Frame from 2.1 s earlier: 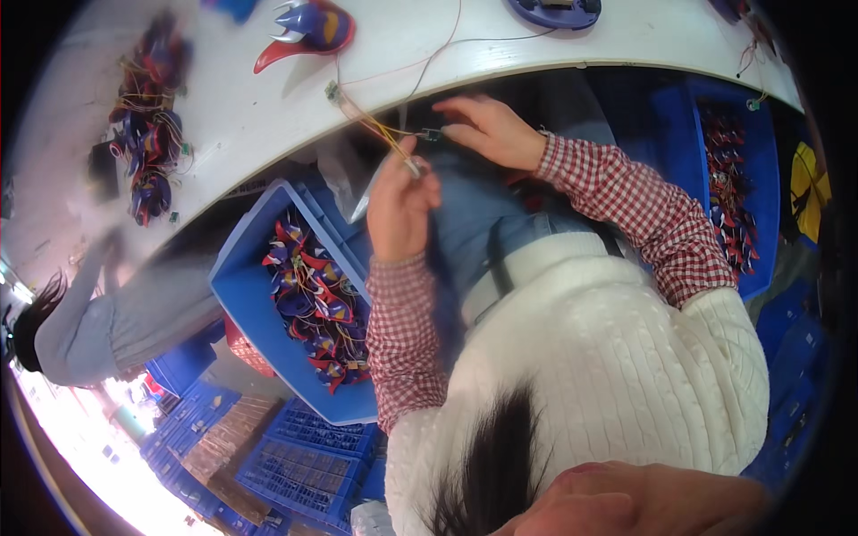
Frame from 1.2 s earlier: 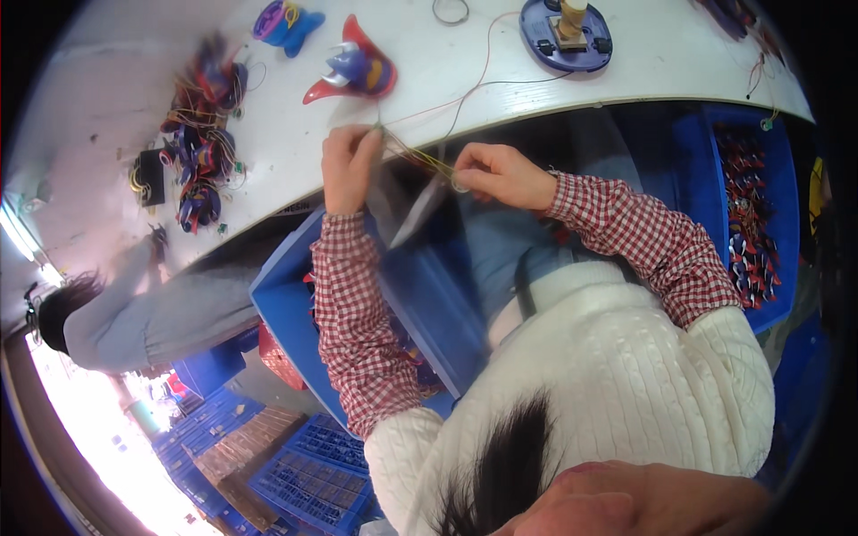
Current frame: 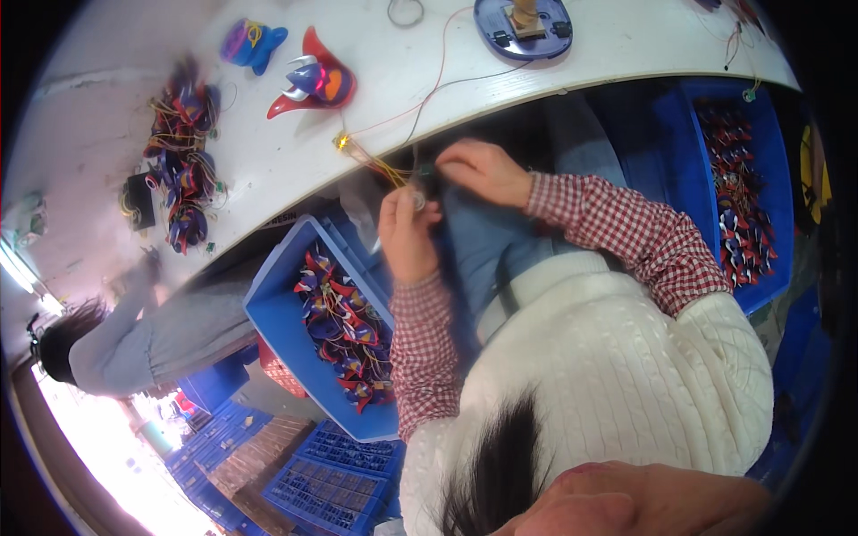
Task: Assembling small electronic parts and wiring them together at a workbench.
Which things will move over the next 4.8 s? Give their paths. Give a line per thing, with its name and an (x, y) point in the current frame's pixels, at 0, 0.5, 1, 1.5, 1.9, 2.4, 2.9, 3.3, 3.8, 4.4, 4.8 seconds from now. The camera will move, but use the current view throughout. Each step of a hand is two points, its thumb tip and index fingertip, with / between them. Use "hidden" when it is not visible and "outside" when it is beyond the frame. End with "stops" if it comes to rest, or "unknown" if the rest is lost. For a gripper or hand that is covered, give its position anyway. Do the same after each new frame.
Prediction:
round purple toy base: (523, 25) (523, 25) (523, 25) (523, 25) (523, 25) (523, 25) (523, 25) (523, 25) (523, 25) (507, 9) (519, 23)
wire harness with small circuit boards: (379, 166) (375, 168) (374, 167) (380, 171) (379, 168) (380, 166) (378, 166) (366, 160) (412, 109) (362, 123) (362, 123)
wooden power test plug: (524, 16) (524, 16) (524, 16) (524, 16) (524, 16) (524, 16) (524, 16) (524, 16) (524, 16) (525, 15) outside
left hand: (399, 195)/(409, 186) (404, 191)/(408, 185) (412, 188)/(409, 183) (420, 191)/(416, 188) unknown
right hand: (448, 171)/(442, 157) (435, 178)/(430, 165) (445, 191)/(439, 180) (445, 195)/(446, 190) stops

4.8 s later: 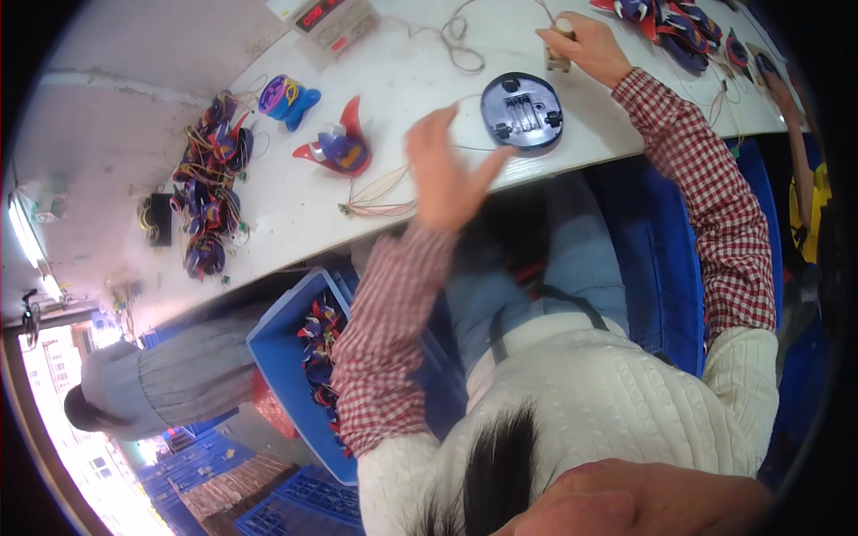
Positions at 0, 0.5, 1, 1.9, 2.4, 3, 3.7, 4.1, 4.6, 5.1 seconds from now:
purple and red horned toy figure: (341, 150) (345, 134) (346, 133) (520, 93) (398, 149) (222, 178) (239, 179) stops
round purple toy base: (521, 113) (521, 113) (521, 113) (533, 127) (456, 160) (239, 193) hidden hidden hidden hidden
wire harness with small circuit boards: (379, 197) (379, 197) (432, 184) (529, 165) (471, 217) (269, 188) hidden hidden hidden hidden
purple and red horned toy figure: hidden hidden hidden hidden hidden hidden (616, 92) (623, 106) (594, 131) (365, 181)
round purple toy base: hidden hidden hidden hidden hidden hidden hidden (613, 132) (611, 129) (550, 136)
wire harness with small circuit boards: hidden hidden hidden hidden hidden hidden hidden (632, 175) (617, 189) (429, 230)
left hand: (502, 155)/(449, 109) (362, 155)/(328, 136) (362, 142)/(338, 129) (530, 117)/(505, 91) (423, 160)/(410, 128) (232, 182)/(225, 184) (373, 196)/(376, 175) (605, 108)/(622, 73) (575, 155)/(590, 109) (374, 215)/(364, 156)
right hand: (541, 40)/(547, 30) (413, 170)/(403, 150) (348, 200)/(349, 197) (547, 83)/(548, 75) (453, 116)/(438, 101) (387, 194)/(388, 189) (608, 112)/(614, 103) (645, 120)/(647, 129) (628, 135)/(626, 134) (585, 129)/(579, 123)

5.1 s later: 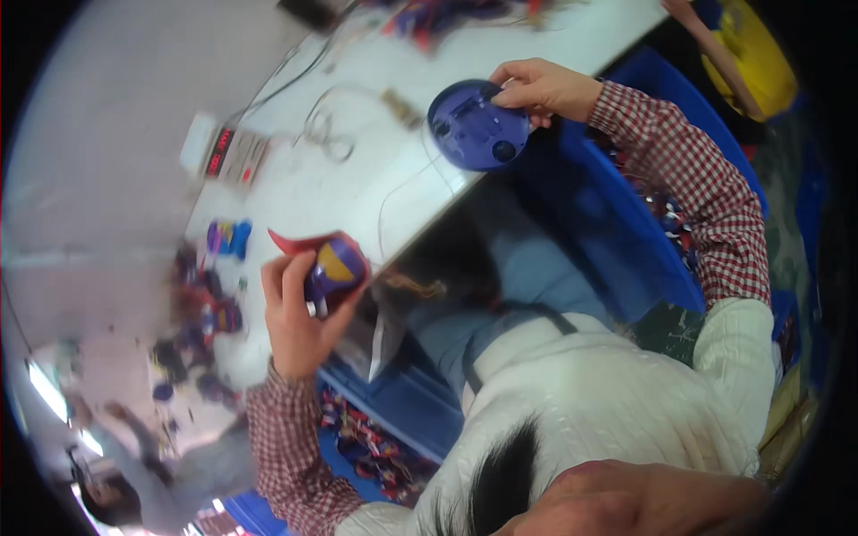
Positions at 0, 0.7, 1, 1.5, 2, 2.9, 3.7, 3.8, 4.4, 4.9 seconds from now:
wooden power test plug: (401, 110) (401, 110) (401, 110) (438, 39) (427, 108) (425, 136) stops
purple and red horned toy figure: (331, 267) (291, 229) (300, 243) (303, 252) stops
round purple toy base: (477, 125) (448, 91) (438, 118) (439, 126) (440, 133) stops
wire harness with small circuit boards: (406, 283) (357, 301) (357, 301) (357, 301) (357, 301) (357, 301) (381, 291) (388, 277) stops
left hand: (357, 289)/(318, 245) (286, 246)/(288, 211) (291, 266)/(285, 231) (416, 152)/(403, 161) (394, 128)/(392, 136) (325, 266)/(315, 258) (357, 286)/(345, 281) (368, 304)/(351, 302) (433, 307)/(427, 299) (434, 312)/(437, 306)
right hand: (504, 99)/(496, 95) (454, 111)/(452, 132) (486, 123)/(482, 117) (428, 63)/(425, 51) (430, 117)/(419, 108) (461, 134)/(439, 115) (424, 302)/(410, 290) (426, 302)/(419, 298) (444, 304)/(444, 303) (447, 300)/(443, 296)

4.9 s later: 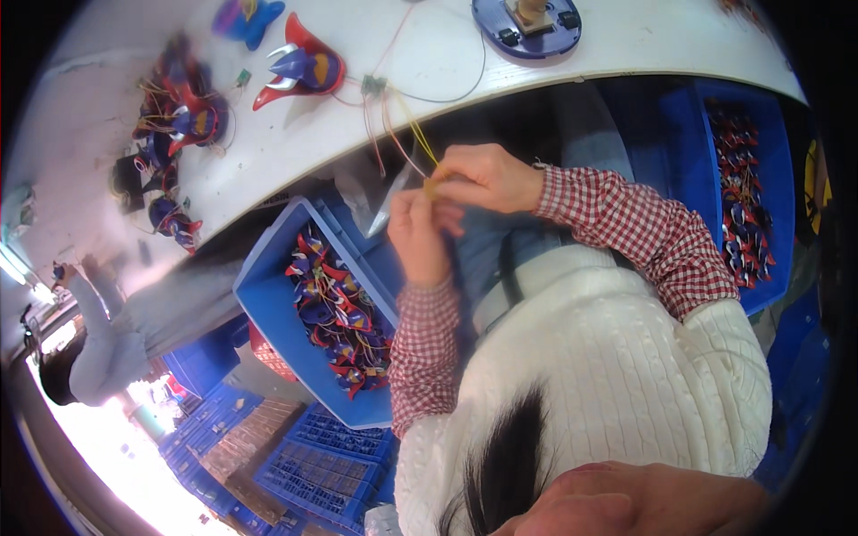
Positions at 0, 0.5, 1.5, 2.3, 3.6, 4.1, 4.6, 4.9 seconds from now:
left hand: (423, 196)/(428, 191) (367, 98)/(358, 92) (436, 195)/(438, 190) (439, 187)/(434, 175) unknown
right hand: (443, 189)/(441, 183) (453, 193)/(450, 188) (455, 185)/(448, 187) (466, 190)/(455, 179) unknown

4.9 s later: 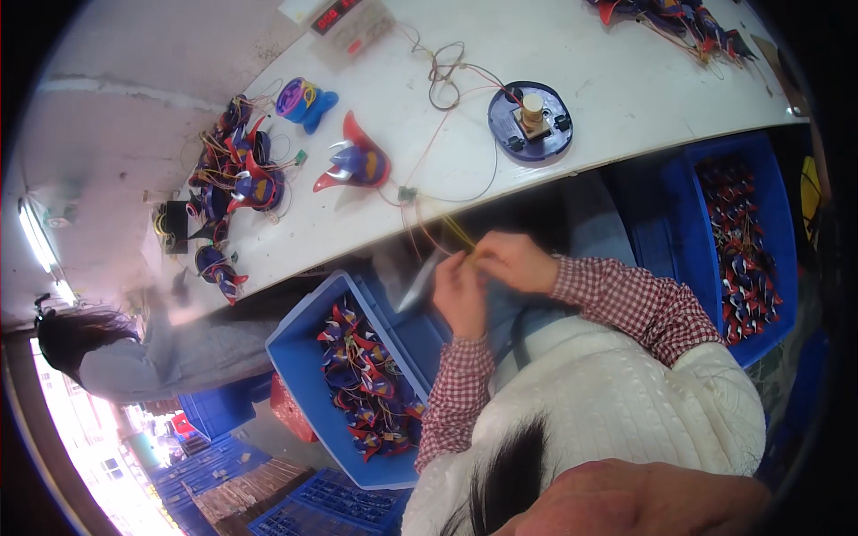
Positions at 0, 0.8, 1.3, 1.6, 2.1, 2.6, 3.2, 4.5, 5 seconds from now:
wooden power test plug: (531, 114) (526, 108) (547, 127) (577, 48) (567, 55) stops
purple and red horned toy figure: (357, 162) (357, 162) (357, 162) (357, 162) (343, 149) (346, 118) (402, 101) (452, 71) (519, 106)
round purple toy base: (530, 122) (523, 123) (521, 114) (530, 122) (530, 122) (530, 122) (530, 122) (523, 126) (544, 132)
wire harness with small circuit boards: (437, 228) (423, 138) (423, 138) (423, 138) (423, 138) (438, 160) (428, 200) (486, 157) (499, 174)
left hand: (463, 265)/(460, 255) (537, 162)/(489, 108) (548, 150)/(498, 102) (474, 188)/(434, 168) (383, 142)/(338, 152) (372, 123)/(340, 127) (398, 91)/(377, 94) (461, 84)/(422, 68) (530, 143)/(498, 105)
right hand: (481, 262)/(478, 258) (528, 116)/(527, 80) (536, 116)/(536, 105) (557, 40)/(567, 44) (439, 104)/(428, 92) (395, 119)/(390, 110) (418, 151)/(412, 147) (531, 106)/(538, 101) (545, 98)/(545, 82)

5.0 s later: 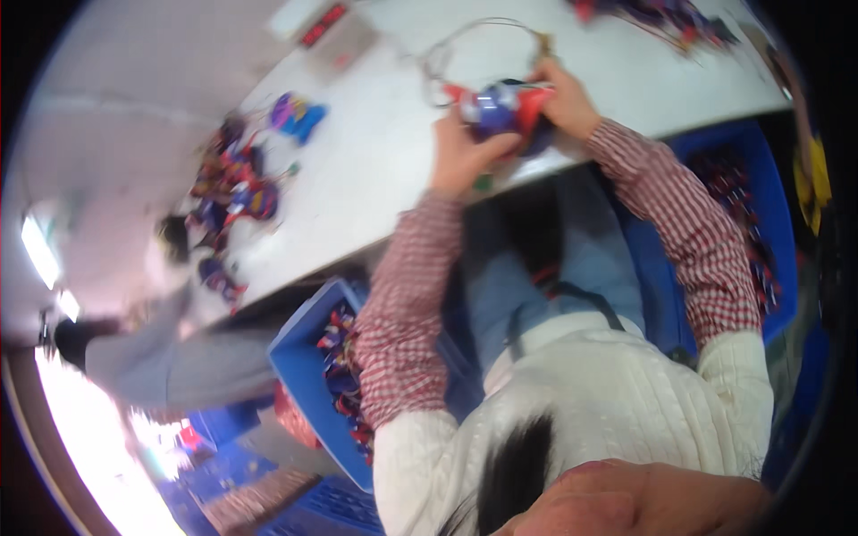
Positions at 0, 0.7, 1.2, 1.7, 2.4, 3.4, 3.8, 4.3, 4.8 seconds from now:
purple and red horned toy figure: (496, 107) (214, 267) (236, 215) hidden hidden hidden hidden hidden hidden
round purple toy base: (527, 131) (236, 261) (251, 218) hidden hidden hidden hidden hidden hidden
purple and red horned toy figure: hidden hidden outside outside outside outside outside hidden (346, 156)
round purple toy base: hidden hidden hidden hidden hidden (584, 16) (621, 10) (711, 1) (671, 68)
wire harness with small circuit boards: hidden hidden hidden hidden hidden outside outside outside (514, 150)
left hand: (512, 143)/(482, 107) (246, 258)/(227, 249) (234, 218)/(232, 237) (262, 162)/(259, 158) (588, 18)/outside outside outside unknown
right hand: (528, 98)/(528, 82) (443, 170)/(435, 154) (545, 128)/(545, 115) (620, 26)/(616, 27) (616, 43)/(613, 42) (601, 13)/(608, 21) (643, 6)/(653, 20) (739, 27)/(740, 40) (697, 98)/(692, 106)

